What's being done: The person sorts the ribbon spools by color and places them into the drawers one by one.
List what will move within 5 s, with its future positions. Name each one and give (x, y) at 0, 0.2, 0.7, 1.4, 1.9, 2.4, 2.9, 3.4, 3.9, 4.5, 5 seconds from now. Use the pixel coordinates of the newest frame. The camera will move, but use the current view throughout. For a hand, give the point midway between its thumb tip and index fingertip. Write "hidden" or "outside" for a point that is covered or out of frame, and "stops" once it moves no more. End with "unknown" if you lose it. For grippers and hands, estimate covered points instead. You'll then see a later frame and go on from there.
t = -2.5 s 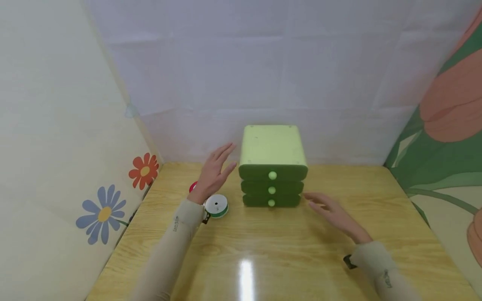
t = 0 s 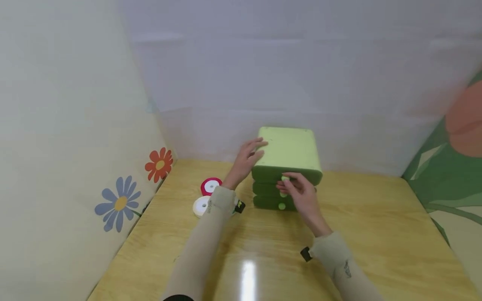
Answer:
top green drawer with round knob: (286, 176) (286, 175) (286, 176) (287, 176) (286, 177) (286, 181) (286, 185) (287, 188) (287, 192) (287, 195) (287, 197)
right hand: (274, 177) (274, 177) (275, 177) (275, 176) (274, 180) (274, 185) (275, 190) (275, 196) (275, 202) (276, 207) (276, 211)

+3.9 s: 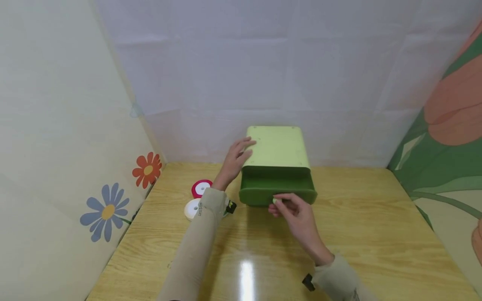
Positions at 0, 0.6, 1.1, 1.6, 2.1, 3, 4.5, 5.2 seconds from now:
red ribbon spool: (202, 188) (202, 188) (202, 188) (202, 188) (202, 188) (204, 189) (205, 180) (222, 171)
right hand: (266, 200) (267, 205) (267, 209) stops

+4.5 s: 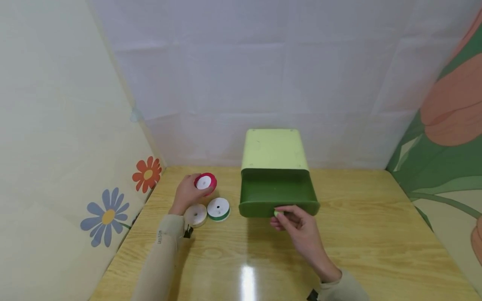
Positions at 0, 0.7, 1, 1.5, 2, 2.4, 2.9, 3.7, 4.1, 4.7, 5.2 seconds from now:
red ribbon spool: (205, 183) (221, 174) (229, 177) (242, 179) (257, 181) (264, 182) (271, 182) (278, 190) stops
left hand: (199, 181) (219, 173) (225, 176) (237, 178) (252, 181) (259, 181) (265, 182) (259, 172) (239, 149) (242, 152) (242, 153)

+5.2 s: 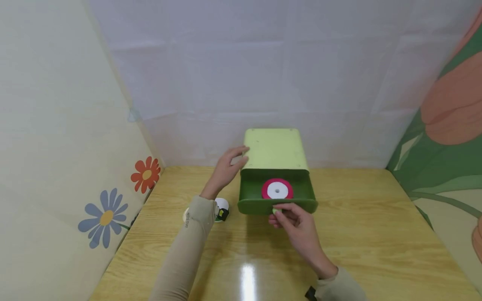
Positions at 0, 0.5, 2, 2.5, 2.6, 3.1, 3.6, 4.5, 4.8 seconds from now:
top green drawer with round knob: (277, 197) (276, 193) (274, 179) stops
right hand: (266, 211) (265, 202) (263, 183) (262, 180) (263, 180) (263, 179) (263, 179) (270, 193) (271, 195)

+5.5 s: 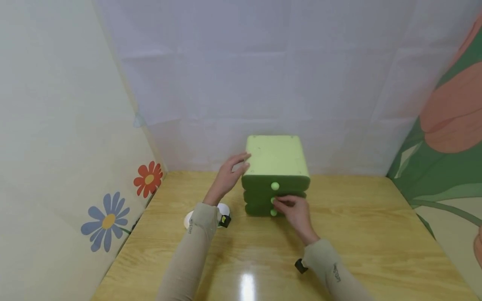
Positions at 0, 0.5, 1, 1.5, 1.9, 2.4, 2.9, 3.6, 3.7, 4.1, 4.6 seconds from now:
middle green drawer with round knob: (274, 198) (274, 199) (274, 199) (274, 200) (274, 202) (275, 205) (276, 209) (277, 215) (277, 216) stops
right hand: (266, 201) (266, 202) (265, 202) (265, 203) (265, 206) (266, 212) (267, 218) (267, 226) (268, 227) (267, 233) (267, 235)

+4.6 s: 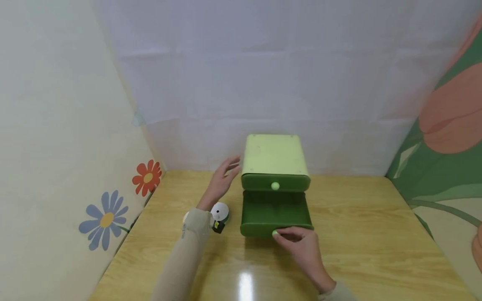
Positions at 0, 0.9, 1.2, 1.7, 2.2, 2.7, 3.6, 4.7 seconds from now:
green ribbon spool: (219, 212) (219, 212) (220, 213) (223, 206) (226, 200) (232, 206) (251, 207) (270, 215)
left hand: (232, 162) (218, 209) (216, 213) (218, 203) (221, 199) (230, 206) (248, 210) (253, 203)

